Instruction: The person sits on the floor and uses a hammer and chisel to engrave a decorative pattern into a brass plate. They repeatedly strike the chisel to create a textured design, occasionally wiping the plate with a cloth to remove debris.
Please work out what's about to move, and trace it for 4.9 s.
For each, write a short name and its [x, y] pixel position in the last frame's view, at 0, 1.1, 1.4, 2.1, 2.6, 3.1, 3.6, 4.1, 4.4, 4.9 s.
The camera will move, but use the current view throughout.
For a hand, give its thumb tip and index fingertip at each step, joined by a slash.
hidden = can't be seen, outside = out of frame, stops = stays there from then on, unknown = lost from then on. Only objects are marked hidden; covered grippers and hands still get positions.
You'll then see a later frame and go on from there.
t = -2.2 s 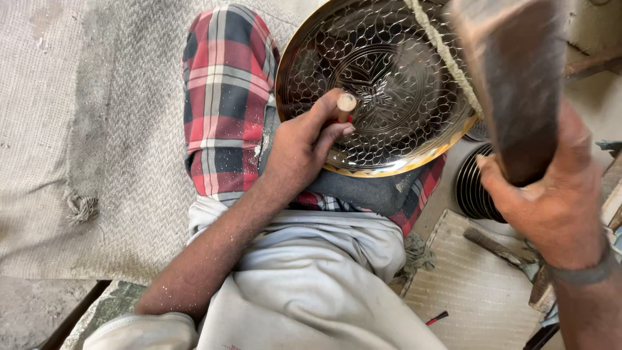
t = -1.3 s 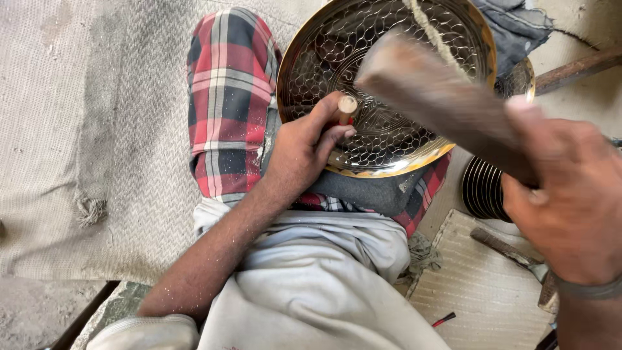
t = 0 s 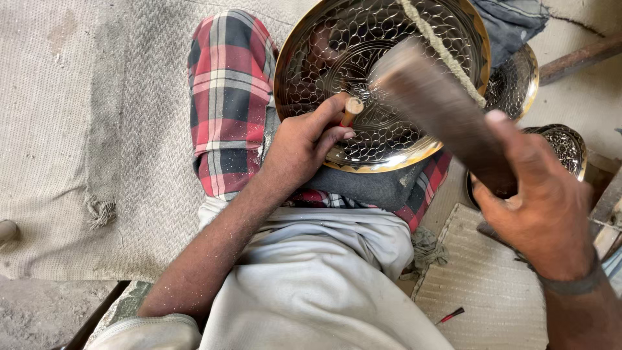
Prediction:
dark wooden bar mallet: [452, 122] [441, 124] [472, 76] [431, 114] [434, 107] [428, 116] [457, 108] [439, 122] [444, 121] [473, 117]
orange and red handled chisel: [350, 114] [335, 113] [330, 109] [335, 111] [334, 111] [335, 114] [339, 115] [344, 114] stops
left hand: [349, 133]/[348, 96] [344, 129]/[335, 95] [339, 129]/[327, 94] [339, 128]/[331, 94] [342, 129]/[334, 95] [341, 132]/[334, 98] [342, 134]/[339, 100] [345, 135]/[341, 98] [346, 136]/[344, 98] [348, 139]/[346, 101]
right hand: [473, 184]/[494, 116] [478, 179]/[481, 118] [473, 147]/[502, 76] [504, 158]/[475, 103] [486, 157]/[476, 91] [489, 170]/[477, 110] [469, 169]/[497, 96] [483, 178]/[481, 113] [489, 185]/[486, 119] [469, 178]/[491, 116]

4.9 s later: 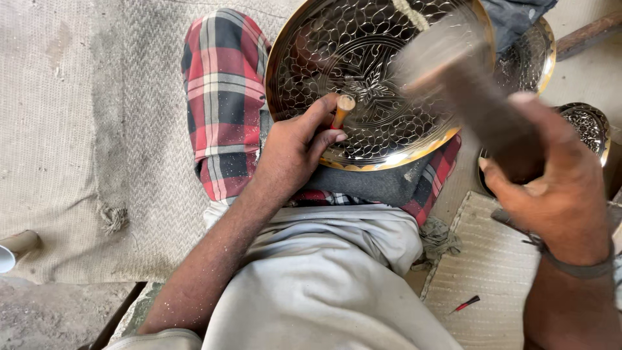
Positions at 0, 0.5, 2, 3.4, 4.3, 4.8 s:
dark wooden bar mallet: [476, 105] [438, 123] [492, 80] [440, 105] [504, 83] [426, 96]
left hand: [345, 136]/[339, 97] [344, 138]/[341, 99] [345, 139]/[336, 101] [340, 139]/[335, 100] [339, 138]/[327, 103] [342, 135]/[329, 101]
right hand: [476, 170]/[494, 104] [484, 169]/[478, 117] [475, 152]/[539, 62] [465, 170]/[482, 98] [452, 146]/[499, 106] [466, 143]/[471, 87]

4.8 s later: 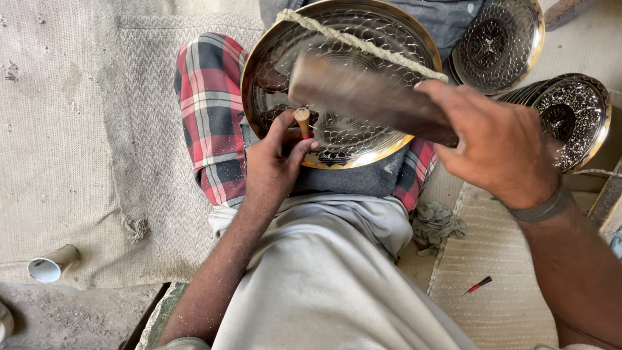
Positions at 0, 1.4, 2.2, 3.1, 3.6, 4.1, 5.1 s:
dark wooden bar mallet: [384, 100] [404, 125] [429, 86] [405, 110] [401, 124] [420, 106] [428, 127]
orange and red handled chisel: [304, 124] [310, 125] [309, 122] [314, 121] [315, 121] [314, 119] [330, 136]
left hand: [316, 142]/[300, 112] [316, 140]/[303, 107] [315, 140]/[307, 108] [315, 140]/[308, 110] [318, 140]/[313, 108] [320, 138]/[314, 104] [330, 151]/[331, 118]
right hand: [429, 140]/[423, 89] [452, 144]/[441, 103] [439, 148]/[455, 93] [434, 161]/[445, 107] [443, 160]/[443, 115] [433, 161]/[451, 104] [411, 188]/[442, 149]

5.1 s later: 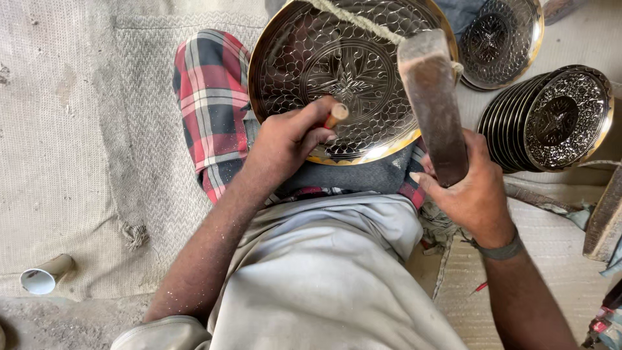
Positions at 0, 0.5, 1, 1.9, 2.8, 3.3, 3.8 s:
dark wooden bar mallet: [434, 109] [513, 101] [413, 127] [440, 110] [445, 115] [427, 125] [416, 135]
left hand: [334, 135]/[333, 100] [337, 141]/[332, 104] [334, 137]/[329, 100] [337, 137]/[336, 101] [336, 139]/[340, 104] [335, 141]/[341, 106] [336, 144]/[344, 107]
right hand: [419, 174]/[449, 131] [434, 157]/[468, 108] [459, 164]/[460, 132] [457, 165]/[473, 122] [443, 173]/[462, 126] [446, 168]/[454, 127] [449, 167]/[454, 139]

